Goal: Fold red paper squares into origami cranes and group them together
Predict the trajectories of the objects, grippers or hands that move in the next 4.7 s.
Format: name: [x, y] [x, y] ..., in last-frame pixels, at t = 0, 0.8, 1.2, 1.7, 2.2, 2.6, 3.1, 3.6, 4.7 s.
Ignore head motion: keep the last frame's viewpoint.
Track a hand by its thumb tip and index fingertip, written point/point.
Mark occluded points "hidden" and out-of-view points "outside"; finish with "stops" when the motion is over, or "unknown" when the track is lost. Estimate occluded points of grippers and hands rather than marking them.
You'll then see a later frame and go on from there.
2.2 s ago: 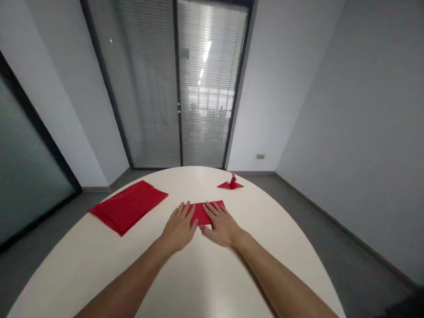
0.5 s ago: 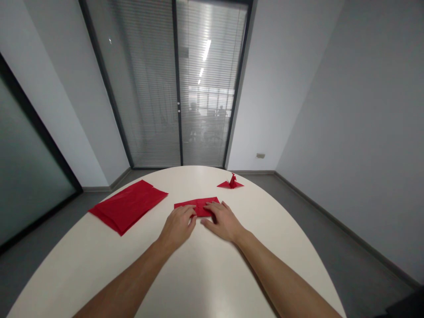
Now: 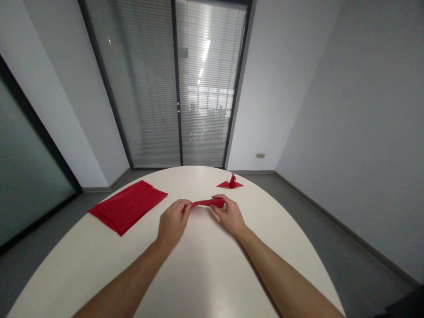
red origami paper sheet: [202, 203] [197, 209] [195, 213] [202, 204] [201, 212] stops
left hand: [189, 205]/[191, 205] [183, 203]/[185, 201] [184, 204]/[189, 200] [191, 211]/[198, 210] [191, 221]/[200, 210] [197, 222]/[200, 211] [196, 221]/[200, 219] [198, 223]/[202, 214] [193, 215]/[196, 214]
right hand: [213, 205]/[212, 198] [209, 217]/[200, 210] [201, 230]/[196, 211] [210, 212]/[206, 203] [211, 221]/[204, 217] [205, 228]/[197, 215] [211, 220]/[203, 208] [212, 216]/[209, 201] [208, 212]/[207, 216]

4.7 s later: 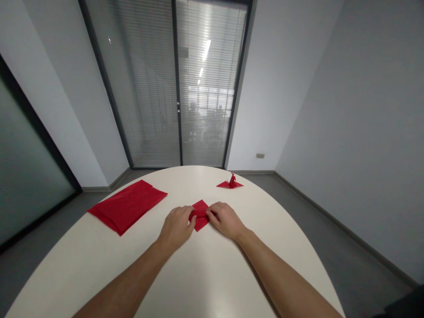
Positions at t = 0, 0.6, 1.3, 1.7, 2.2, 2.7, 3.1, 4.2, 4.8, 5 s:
red origami paper sheet: [201, 215] [202, 217] [207, 228] [209, 231] [207, 232] [206, 234] [207, 231] [200, 224] [199, 219] [201, 211]
left hand: [193, 216]/[195, 214] [189, 210]/[191, 205] [186, 206]/[185, 203] [184, 206]/[183, 202] [186, 204]/[184, 203] [187, 204]/[184, 201] [199, 219]/[205, 213] [199, 221]/[202, 215] [199, 221]/[203, 209] [202, 225]/[203, 205]
right hand: [207, 212]/[206, 217] [213, 205]/[210, 205] [208, 211]/[206, 206] [211, 214]/[203, 211] [208, 218]/[200, 216] [206, 217]/[202, 212] [208, 213]/[204, 208] [214, 215]/[204, 211] [212, 211]/[206, 209] [213, 207]/[209, 205]

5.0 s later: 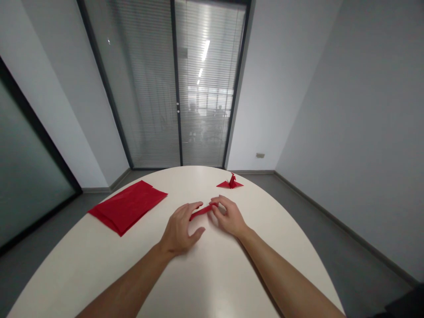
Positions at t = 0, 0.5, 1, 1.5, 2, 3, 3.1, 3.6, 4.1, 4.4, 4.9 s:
red origami paper sheet: [201, 211] [204, 214] [206, 219] [208, 221] [205, 218] [204, 216] [204, 216] [205, 217] [206, 216] [206, 216] [202, 211]
left hand: [203, 225]/[203, 205] [192, 209]/[188, 197] [191, 219]/[200, 210] [203, 225]/[208, 221] [200, 226]/[206, 212] [201, 234]/[209, 216] [201, 235]/[210, 217] [202, 232]/[211, 218] [203, 230]/[208, 214] [201, 230]/[206, 213] [195, 222]/[198, 209]
right hand: [214, 207]/[209, 205] [211, 204]/[209, 194] [211, 213]/[208, 204] [211, 210]/[206, 212] [204, 222]/[202, 208] [209, 221]/[204, 205] [208, 221]/[204, 205] [206, 226]/[205, 206] [204, 226]/[204, 206] [205, 226]/[205, 205] [208, 219]/[205, 204]

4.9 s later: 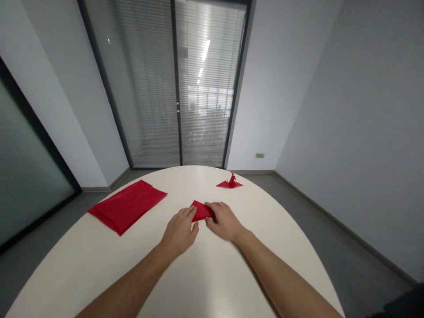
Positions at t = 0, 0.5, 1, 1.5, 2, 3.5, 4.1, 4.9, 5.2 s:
left hand: [195, 221]/[198, 208] [191, 215]/[196, 209] [190, 216]/[197, 206] [187, 208]/[192, 201] [185, 208]/[187, 203] [197, 222]/[198, 209] [191, 220]/[190, 206] [194, 221]/[196, 208] [195, 220]/[196, 207]
right hand: [208, 219]/[204, 204] [207, 220]/[205, 202] [210, 212]/[207, 199] [210, 210]/[209, 191] [211, 218]/[200, 207] [211, 215]/[204, 206] [206, 218]/[204, 206] [203, 224]/[199, 207] [203, 224]/[200, 206]

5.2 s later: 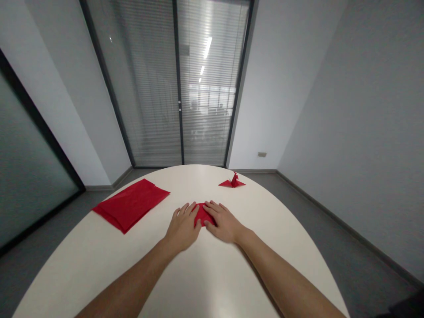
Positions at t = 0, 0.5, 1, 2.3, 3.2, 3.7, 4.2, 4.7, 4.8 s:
left hand: [198, 219]/[199, 206] [194, 218]/[197, 205] [193, 216]/[195, 204] [199, 219]/[204, 214] [198, 215]/[201, 218] [198, 218]/[206, 213] [201, 220]/[207, 216] [199, 223]/[210, 225] [200, 224]/[210, 227]
right hand: [206, 223]/[203, 206] [204, 222]/[202, 204] [203, 222]/[201, 205] [207, 225]/[206, 206] [209, 218]/[209, 214] [213, 210]/[210, 208] [211, 213]/[207, 212] [211, 215]/[207, 209] [212, 215]/[207, 209]

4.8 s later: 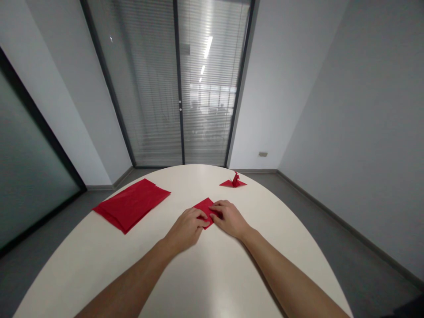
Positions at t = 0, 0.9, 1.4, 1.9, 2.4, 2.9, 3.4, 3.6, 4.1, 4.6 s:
left hand: [200, 224]/[211, 227] [201, 225]/[207, 215] [203, 223]/[208, 219] [199, 214]/[203, 215] [195, 216]/[203, 215] [200, 218]/[203, 218] [204, 221]/[203, 215] [205, 223]/[204, 217] stops
right hand: [212, 215]/[208, 209] [216, 214]/[206, 214] [215, 213]/[208, 214] [211, 216]/[207, 216] [212, 218]/[206, 213] [212, 218]/[206, 217] [211, 220]/[206, 216] [213, 220]/[205, 215] [208, 226]/[204, 208] [212, 221]/[203, 207]

